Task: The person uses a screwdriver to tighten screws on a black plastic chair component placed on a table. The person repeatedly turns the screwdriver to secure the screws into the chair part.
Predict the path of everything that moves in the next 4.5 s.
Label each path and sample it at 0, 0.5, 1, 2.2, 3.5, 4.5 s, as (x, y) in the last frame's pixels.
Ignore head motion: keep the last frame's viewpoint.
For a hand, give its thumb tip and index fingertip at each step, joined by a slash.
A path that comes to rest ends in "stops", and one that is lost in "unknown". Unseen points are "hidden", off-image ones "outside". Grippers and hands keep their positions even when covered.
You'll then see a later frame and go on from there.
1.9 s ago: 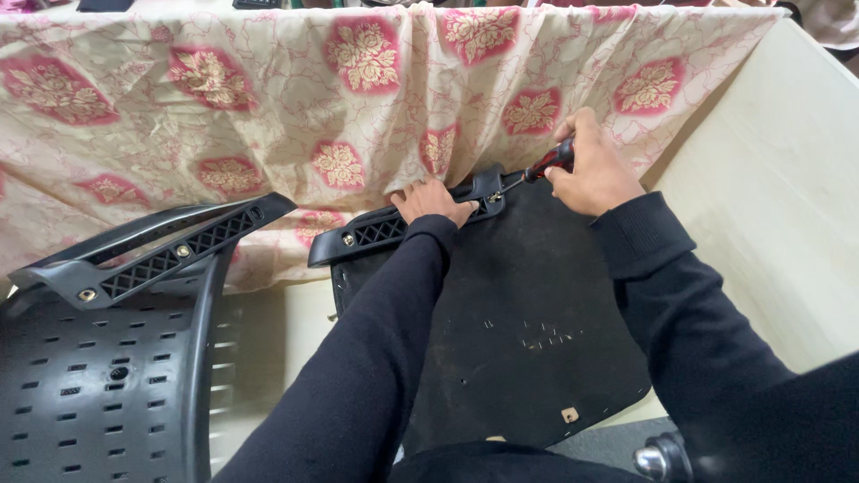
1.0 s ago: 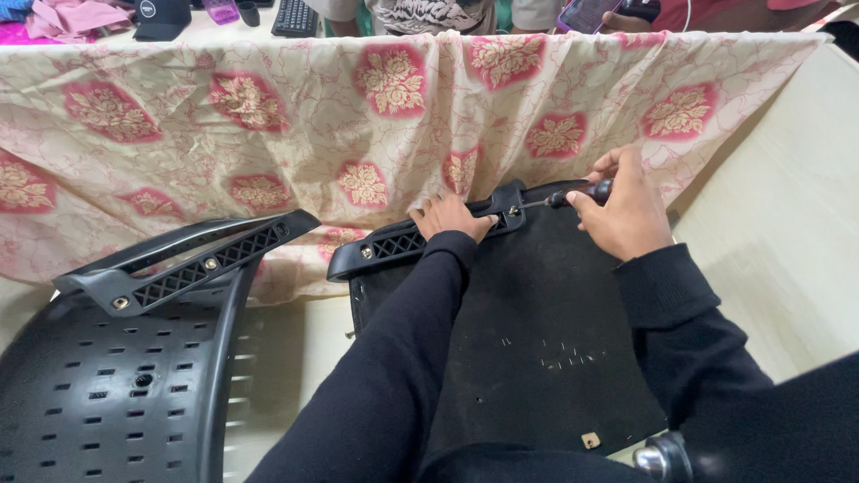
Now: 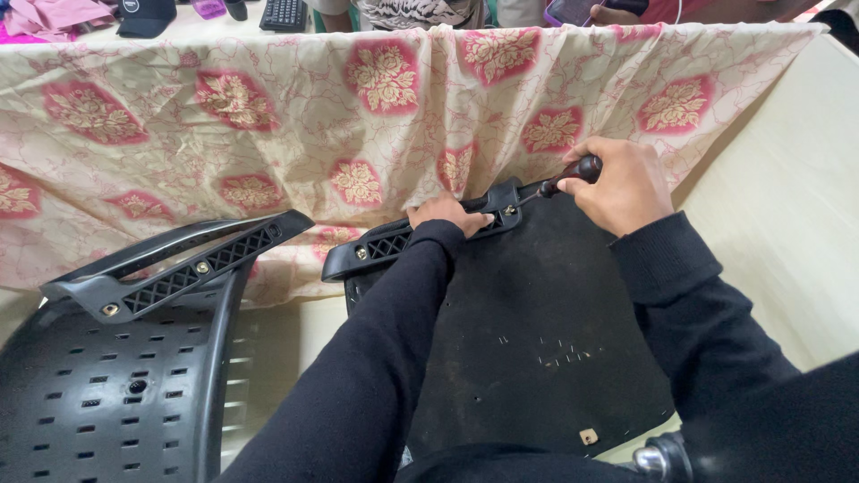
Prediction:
red and black screwdriver: (560, 181) (552, 183) (600, 185) (521, 212) (530, 193) (534, 199)
black plastic lattice armrest: (416, 236) (418, 235) (425, 230) (415, 232) (416, 228) (442, 227)
left hand: (491, 220)/(446, 204) (491, 221)/(446, 205) (491, 240)/(470, 197) (469, 238)/(455, 202) (483, 202)/(475, 201) (477, 202)/(471, 196)
right hand: (563, 185)/(570, 161) (545, 158)/(572, 167) (602, 202)/(597, 197) (505, 229)/(509, 226) (501, 205)/(510, 208) (504, 206)/(514, 206)

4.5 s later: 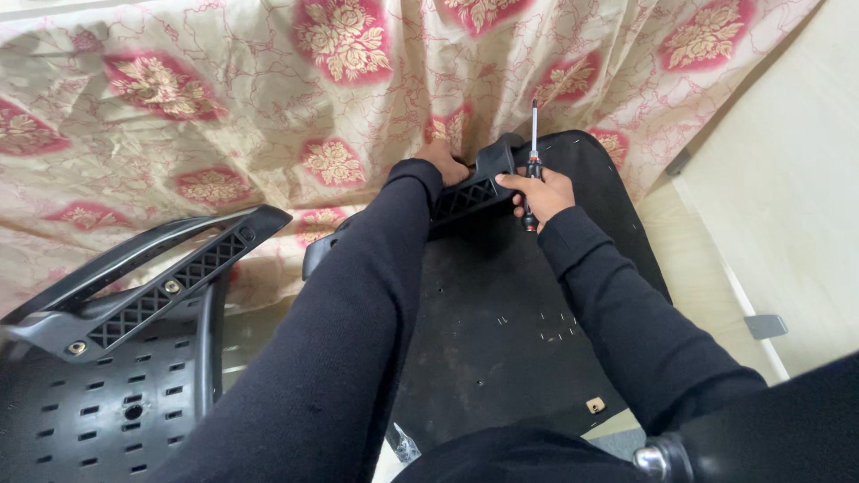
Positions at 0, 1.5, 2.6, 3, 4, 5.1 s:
red and black screwdriver: (534, 168) (536, 167) (533, 163) (536, 164) (540, 156) (570, 167)
black plastic lattice armrest: (432, 208) (441, 204) (437, 204) (439, 204) (445, 200) (415, 213)
left hand: (469, 174)/(462, 166) (475, 168)/(476, 169) (480, 169)/(473, 159) (478, 168)/(469, 170) (483, 141)/(480, 152) (524, 209)/(480, 175)
right hand: (501, 180)/(512, 178) (507, 178)/(519, 179) (507, 177)/(520, 180) (507, 176)/(523, 178) (516, 169)/(533, 175) (529, 176)/(543, 183)

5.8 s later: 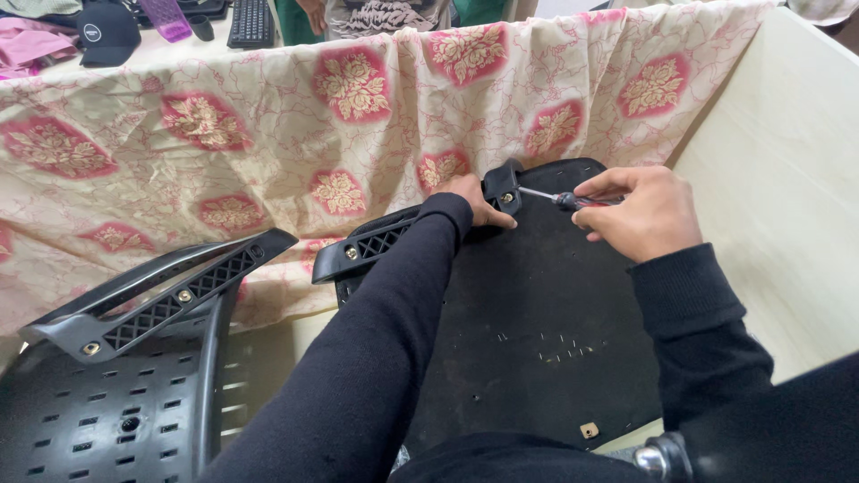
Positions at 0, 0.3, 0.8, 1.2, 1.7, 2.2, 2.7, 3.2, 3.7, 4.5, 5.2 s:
red and black screwdriver: (570, 201) (562, 202) (562, 194) (554, 178) (563, 171) (563, 173) (558, 174) (533, 185) (538, 177) (524, 181) (537, 166)
right hand: (581, 216)/(580, 193) (576, 212)/(572, 193) (572, 194)/(587, 162) (568, 153)/(587, 155) (573, 159)/(589, 152) (572, 179)/(583, 154) (539, 171)/(578, 139) (536, 167)/(572, 204) (541, 164)/(583, 165) (520, 158)/(564, 180) (530, 149)/(578, 142)

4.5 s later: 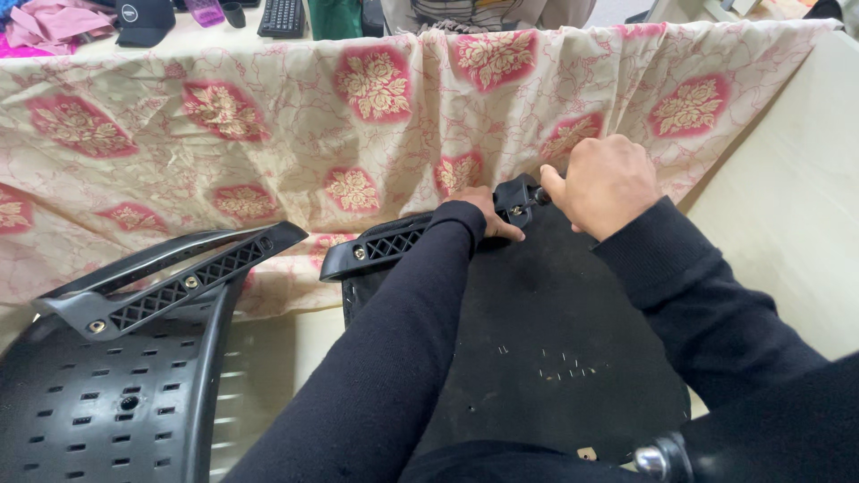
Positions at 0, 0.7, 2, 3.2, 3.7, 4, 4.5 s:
red and black screwdriver: (544, 195) (558, 181) (543, 197) (551, 278) (528, 279) (525, 281) (529, 335)
black plastic lattice armrest: (423, 236) (426, 237) (438, 238) (433, 244) (434, 243) (434, 245) (439, 252)
small metal screw: (517, 209) (516, 213) (515, 220) (504, 230) stops
left hand: (521, 242)/(483, 206) (520, 243)/(483, 208) (506, 367)/(475, 272) (500, 369)/(469, 275) (496, 371)/(467, 276) (497, 371)/(466, 277) (483, 376)/(474, 284)
right hand: (542, 172)/(584, 198) (553, 164)/(602, 160) (536, 188)/(569, 188) (535, 240)/(523, 243) (515, 218)/(522, 229) (518, 223)/(514, 233) (513, 292)/(517, 293)

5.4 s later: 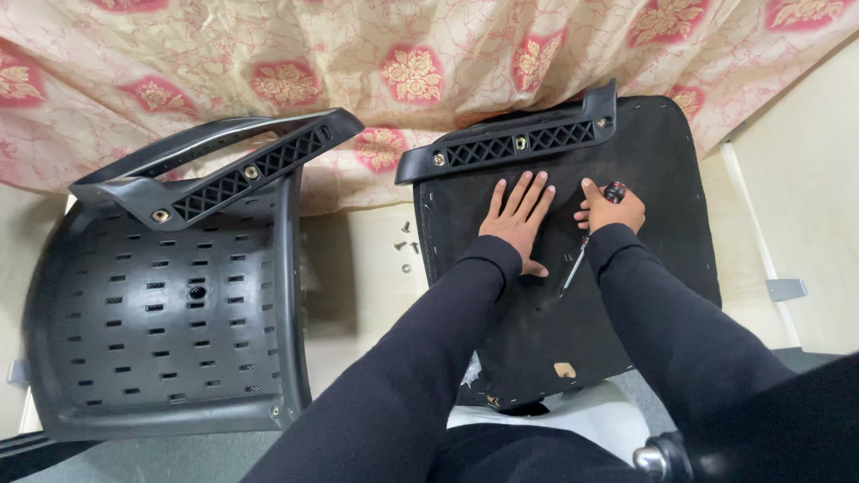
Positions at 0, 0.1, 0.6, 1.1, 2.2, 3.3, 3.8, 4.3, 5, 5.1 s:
red and black screwdriver: (592, 231) (589, 232) (588, 231) (636, 223) (703, 93) (698, 147) (698, 137) (711, 85) (701, 72) (701, 74)
black plastic lattice armrest: (518, 142) (518, 142) (518, 142) (551, 118) (563, 113) (546, 111) stops
small metal screw: (603, 122) (603, 122) (603, 122) (603, 122) (691, 85) (672, 98) (671, 90) (676, 79) hidden hidden
left hand: (542, 277)/(551, 186) (541, 276)/(549, 186) (542, 272)/(551, 181) (639, 129)/(605, 58) (661, 110)/(584, 90) (640, 119)/(582, 87) (638, 118)/(582, 85) (638, 119)/(583, 82) (653, 118)/(589, 96) (655, 118)/(588, 98)
right hand: (586, 182)/(591, 194) (584, 182)/(590, 194) (583, 177)/(589, 189) (626, 171)/(623, 172) (677, 88)/(697, 73) (684, 93)/(680, 95) (683, 87)/(680, 88) (681, 76)/(687, 77) (669, 84)/(672, 85) (670, 84)/(672, 87)

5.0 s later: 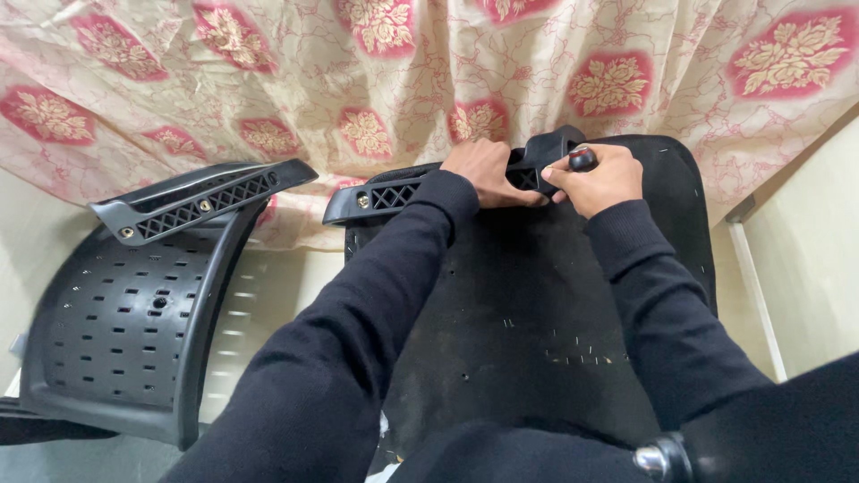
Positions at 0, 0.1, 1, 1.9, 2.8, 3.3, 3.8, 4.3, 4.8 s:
red and black screwdriver: (581, 162) (581, 164) (582, 166) (585, 157) (612, 166) (632, 145) (616, 141) (600, 137) (588, 137)
right hand: (548, 172)/(555, 173) (548, 172)/(554, 174) (554, 167)/(557, 161) (551, 167)/(556, 164) (604, 142)/(629, 103) (623, 130)/(681, 121) (599, 126)/(650, 108) (576, 127)/(649, 61) (622, 115)/(629, 76)

